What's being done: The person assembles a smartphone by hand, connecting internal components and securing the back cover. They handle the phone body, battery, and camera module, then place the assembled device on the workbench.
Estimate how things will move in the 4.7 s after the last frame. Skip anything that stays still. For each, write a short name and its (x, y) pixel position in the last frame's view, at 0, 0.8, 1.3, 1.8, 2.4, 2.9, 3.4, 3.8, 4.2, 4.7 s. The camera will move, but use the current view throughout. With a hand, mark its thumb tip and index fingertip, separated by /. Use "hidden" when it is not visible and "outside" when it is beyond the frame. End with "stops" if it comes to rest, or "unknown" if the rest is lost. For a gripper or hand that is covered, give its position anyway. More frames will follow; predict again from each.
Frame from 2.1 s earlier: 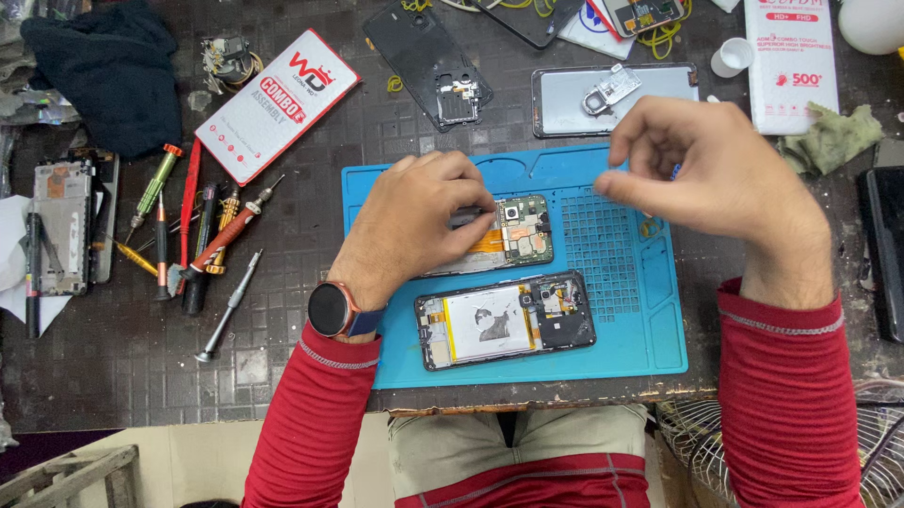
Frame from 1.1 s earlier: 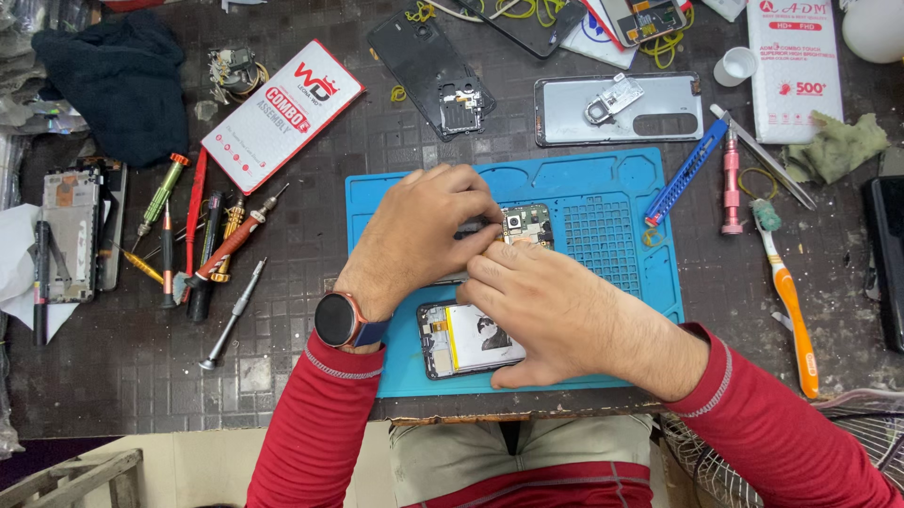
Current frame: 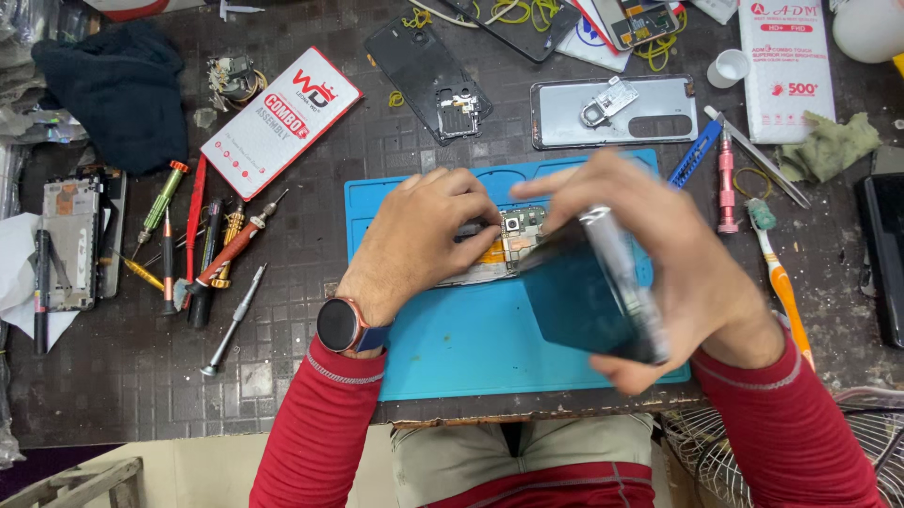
phone body with silver battery: (590, 294) (860, 34) (797, 46) (812, 78) stops
right hand: (579, 358)/(562, 231) (826, 52)/(860, 36) (782, 75)/(826, 45) (733, 96)/(738, 59) outside outside outside outside (850, 2)/outside (688, 89)/(711, 60)

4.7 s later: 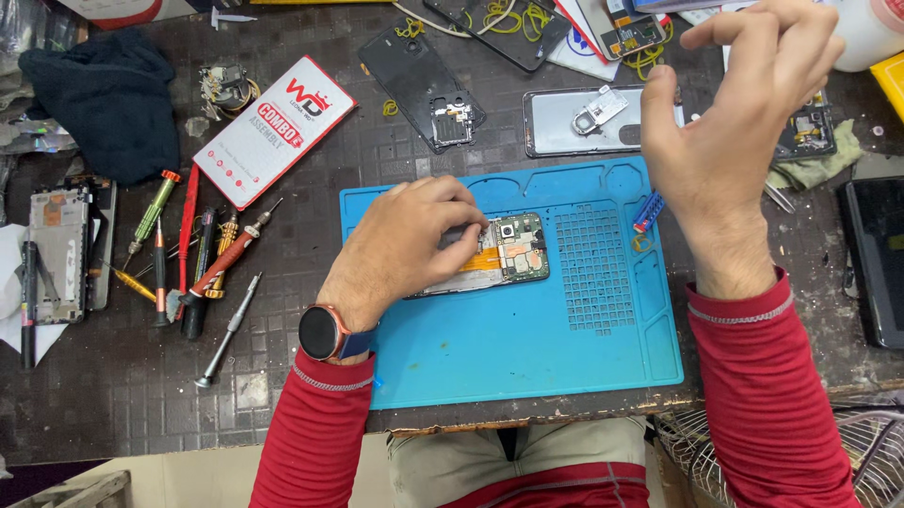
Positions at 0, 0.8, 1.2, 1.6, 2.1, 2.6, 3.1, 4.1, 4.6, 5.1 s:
small black SIM tray: hidden hidden hidden hidden (472, 246) (472, 246) (472, 246) (458, 248) (503, 182) (562, 158)
left hand: (475, 232)/(473, 227) (479, 233)/(474, 222) (476, 238)/(480, 227) (479, 234)/(479, 224) (477, 232)/(476, 223) (475, 231)/(472, 219) (440, 196)/(437, 186) (436, 203)/(431, 193) (442, 205)/(436, 190) (492, 271)/(473, 215)
right hand: (678, 97)/(701, 69) (630, 116)/(637, 94) (618, 112)/(627, 102) (614, 113)/(627, 94) (613, 116)/(627, 92) (611, 118)/(625, 95) (577, 139)/(588, 118) (466, 254)/(471, 244) (514, 188)/(515, 177) (577, 158)/(569, 150)

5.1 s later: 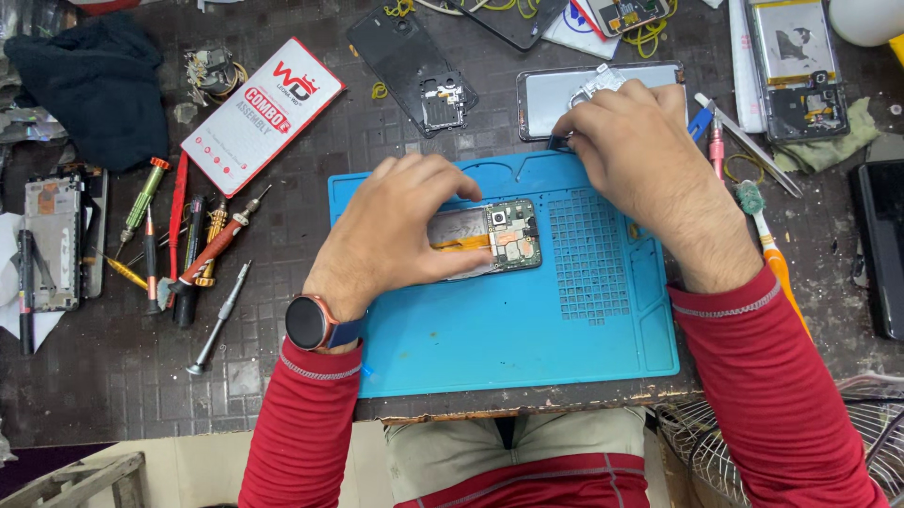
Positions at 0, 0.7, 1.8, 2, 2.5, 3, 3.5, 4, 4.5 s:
phone chassis with orange flex cable: (466, 241) (478, 285) stops
tiny camera module: hidden (430, 183) (444, 172) (446, 170) (454, 162) stops
left hand: (485, 260)/(465, 202) (510, 319)/(499, 242) (434, 191)/(427, 184) (438, 178)/(434, 170) (441, 160)/(451, 156) (440, 164)/(448, 149) (448, 167)/(458, 155) stops
right hand: (574, 141)/(566, 134) (588, 139)/(576, 131) (554, 140)/(561, 127) (531, 157)/(533, 144) (461, 171)/(458, 142) (460, 177)/(456, 158) (462, 177)/(463, 160) (463, 170)/(461, 159) (457, 165)/(465, 153)

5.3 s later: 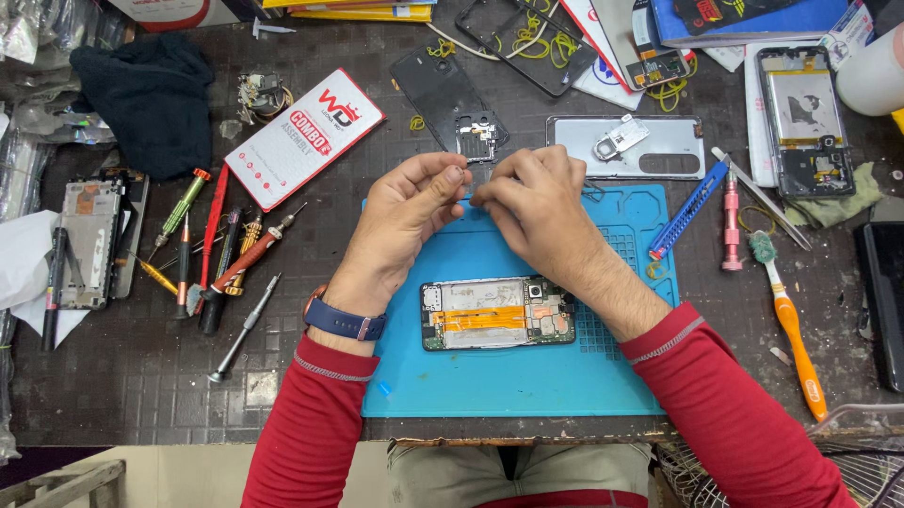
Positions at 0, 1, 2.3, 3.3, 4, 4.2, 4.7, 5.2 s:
tiny camera module: (466, 172) (488, 194) (495, 194) (501, 192) stops
left hand: (454, 173)/(465, 163) (478, 194)/(489, 184) (488, 199)/(497, 186) (452, 217)/(463, 194) (461, 191)/(466, 168) (466, 188)/(470, 170) (465, 187)/(468, 180) (460, 221)/(460, 209)
right hand: (490, 208)/(480, 201) (495, 203)/(503, 191) (505, 198)/(506, 196) (509, 197)/(514, 195) (509, 195)/(514, 194) (510, 198)/(515, 194) (515, 192)/(520, 189) (512, 196)/(512, 193)

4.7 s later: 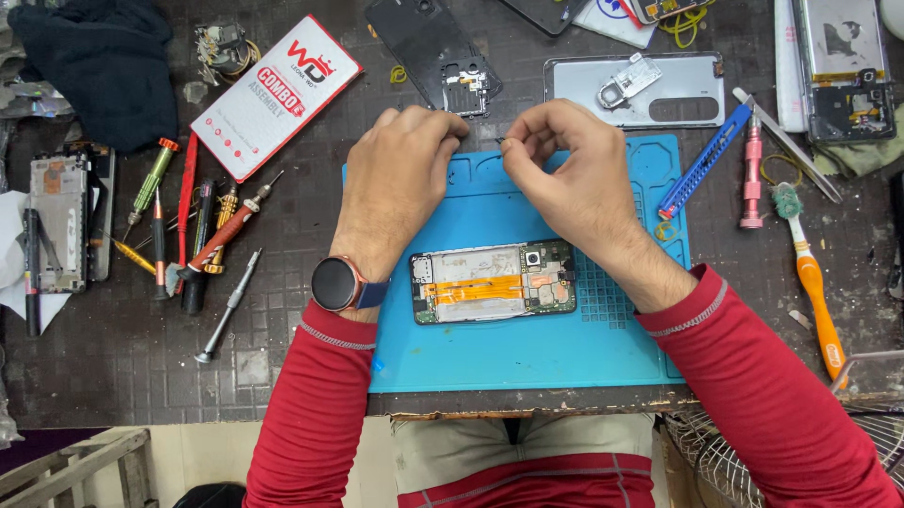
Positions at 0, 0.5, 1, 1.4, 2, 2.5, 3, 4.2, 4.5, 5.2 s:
tiny camera module: (501, 140) (494, 143) (497, 151) (496, 156) (484, 170) (502, 154) (500, 154) (547, 124) (547, 127) hidden
left hand: (454, 141)/(457, 133) (449, 180)/(449, 166) (486, 164)/(483, 149) (488, 168)/(491, 151) (477, 168)/(487, 165) (447, 162)/(441, 154) (456, 163)/(448, 133) (501, 200)/(497, 187) (493, 192)/(490, 185) (484, 175)/(483, 164)
right hand: (509, 145)/(515, 140) (506, 149)/(506, 146) (509, 154)/(509, 149) (503, 163)/(507, 152) (497, 175)/(493, 156) (509, 157)/(510, 147) (507, 159)/(509, 147) (566, 126)/(556, 116) (563, 122)/(551, 117) (555, 182)/(556, 161)

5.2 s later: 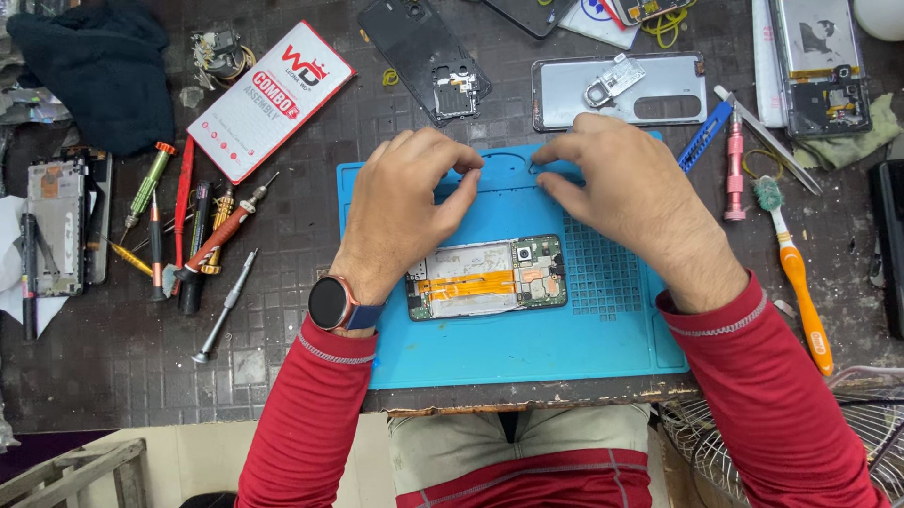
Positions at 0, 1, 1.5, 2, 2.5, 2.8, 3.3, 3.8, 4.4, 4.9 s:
tiny camera module: hidden hidden hidden (589, 250) (580, 257) (584, 256) (587, 255) (589, 258) (570, 259) (567, 262)
left hand: (475, 176)/(473, 166) (444, 144)/(439, 133) (498, 186)/(495, 177) (548, 276)/(548, 220) (541, 285)/(545, 235) (543, 284)/(544, 237) (547, 284)/(545, 235) (545, 306)/(548, 237) stops
right hand: (545, 182)/(545, 162) (461, 178)/(473, 153) (649, 125)/(620, 72) (602, 256)/(602, 231) (590, 265)/(590, 247) (590, 263)/(591, 244) (594, 262)/(594, 235) (604, 261)/(592, 249) (583, 259)/(586, 248) (576, 261)/(573, 248)

